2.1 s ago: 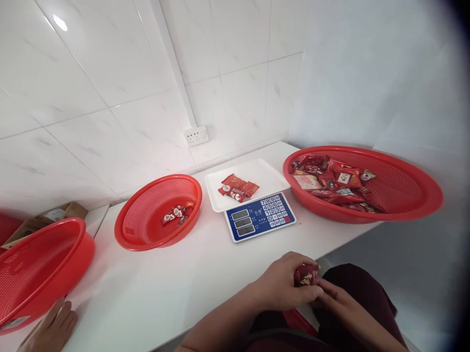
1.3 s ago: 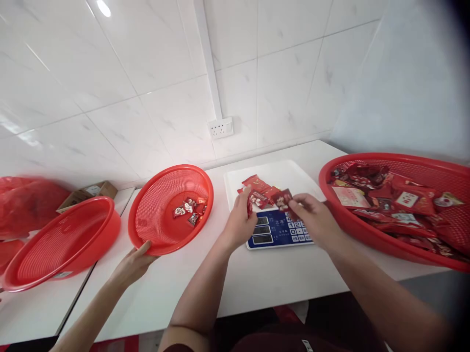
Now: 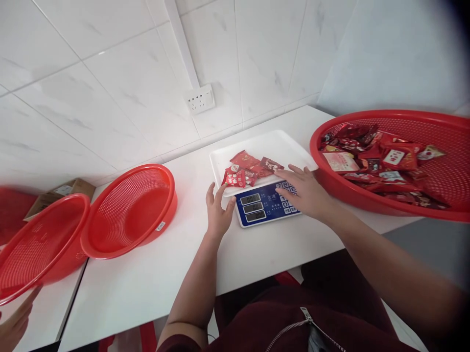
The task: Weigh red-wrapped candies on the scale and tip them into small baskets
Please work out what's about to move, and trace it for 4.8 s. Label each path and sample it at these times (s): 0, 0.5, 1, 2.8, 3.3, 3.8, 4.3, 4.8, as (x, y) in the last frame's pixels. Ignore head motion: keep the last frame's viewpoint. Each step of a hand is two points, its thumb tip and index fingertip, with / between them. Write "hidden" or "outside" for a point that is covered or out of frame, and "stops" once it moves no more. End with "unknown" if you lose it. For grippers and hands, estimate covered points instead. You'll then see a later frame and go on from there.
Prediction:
dark red oblong candy: (272, 164) (272, 164) (272, 164) (272, 164) (272, 164) (272, 164) (272, 164) (258, 173)
red packet with gold print: (259, 170) (259, 170) (259, 170) (380, 157) (437, 151) outside hidden hidden
left hand: (234, 198)/(226, 185) (223, 195)/(220, 184) (219, 194)/(215, 184) (214, 193)/(211, 184) (215, 193)/(212, 185) (220, 194)/(215, 183) (227, 197)/(224, 184) (223, 197)/(223, 184)
right hand: (278, 188)/(271, 174) (288, 188)/(281, 179) (291, 184)/(282, 179) (370, 149)/(365, 154) unknown

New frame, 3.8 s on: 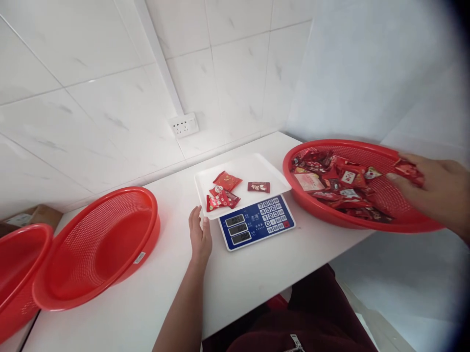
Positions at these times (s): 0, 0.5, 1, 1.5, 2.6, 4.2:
small red plastic basket: (98, 247) (98, 247) (98, 247) (98, 247) (117, 249) (128, 230)
dark red oblong candy: (258, 187) (258, 187) (244, 195) (234, 201) (230, 188) (160, 244)
red candy with white print: (215, 201) (215, 201) (213, 203) (215, 194) (209, 186) (127, 270)
square red candy packet: (228, 181) (228, 181) (227, 180) (216, 181) (207, 175) (136, 215)
left hand: (204, 218)/(200, 206) (212, 221)/(209, 207) (208, 221)/(208, 207) (202, 221)/(202, 208) (173, 222)/(185, 218) (188, 216)/(196, 215)
right hand: (384, 172)/(397, 152) (303, 186)/(299, 168) (209, 209)/(208, 187) (216, 192)/(216, 187) (201, 182)/(208, 173) (338, 157)/(349, 142)

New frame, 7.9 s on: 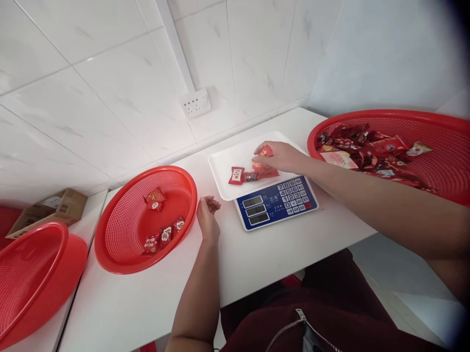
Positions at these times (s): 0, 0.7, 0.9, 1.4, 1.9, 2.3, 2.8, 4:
small red and gold candy: (267, 151) (270, 148) (269, 148) (287, 149) (313, 166) (317, 171) (257, 170) (257, 170)
right hand: (255, 158)/(256, 157) (256, 152)/(253, 149) (258, 151)/(252, 148) (289, 152)/(282, 143) (312, 165)/(307, 155) (316, 167)/(310, 159) (281, 170)/(265, 167) (384, 161)/(376, 150)

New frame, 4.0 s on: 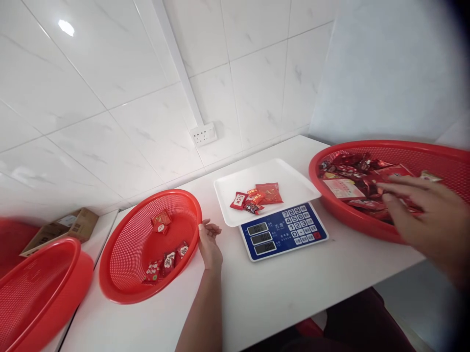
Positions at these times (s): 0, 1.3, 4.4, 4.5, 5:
small red plastic basket: (151, 246) (117, 237) stops
right hand: (387, 194)/(378, 181) (298, 255)/(291, 262) (300, 259)/(291, 260) stops

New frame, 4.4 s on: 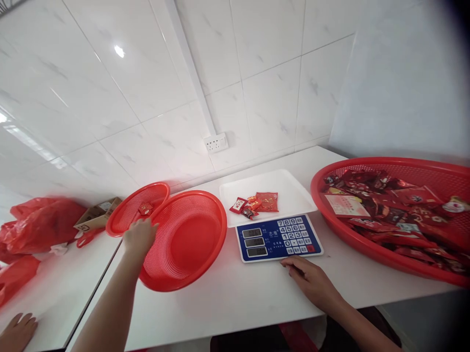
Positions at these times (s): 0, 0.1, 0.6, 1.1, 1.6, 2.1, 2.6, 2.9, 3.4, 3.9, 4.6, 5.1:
square red packet with gold lettering: (267, 201) (267, 201) (267, 201) (267, 201) (270, 199) (250, 196) hidden hidden hidden (172, 231) stops
small red and gold candy: (252, 199) (252, 199) (252, 199) (252, 199) (252, 199) (252, 199) (252, 199) (252, 199) (246, 204) (165, 220) stops
right hand: (288, 267)/(281, 266) (288, 266)/(280, 266) (290, 268)/(281, 267) (289, 267)/(281, 268) (289, 267)/(282, 268) (290, 267)/(281, 268) (291, 269)/(282, 268) (290, 268)/(281, 268) (291, 268)/(282, 268) (290, 269)/(282, 268) (356, 230)/(336, 222) (420, 247)/(396, 205)

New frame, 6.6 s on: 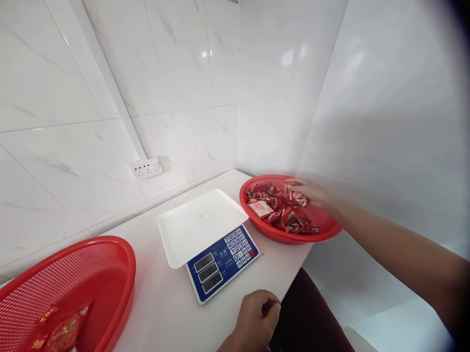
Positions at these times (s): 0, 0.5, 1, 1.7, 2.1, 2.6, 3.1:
red and gold patterned packet: hidden hidden (243, 193) (190, 229) stops
small red and white candy: hidden hidden (248, 182) (209, 222) stops
right hand: (286, 187)/(283, 182) (286, 188)/(287, 184) (245, 190)/(244, 186) (206, 214)/(202, 207) (261, 194)/(255, 186) (280, 210)/(276, 204) (293, 220)/(282, 209)

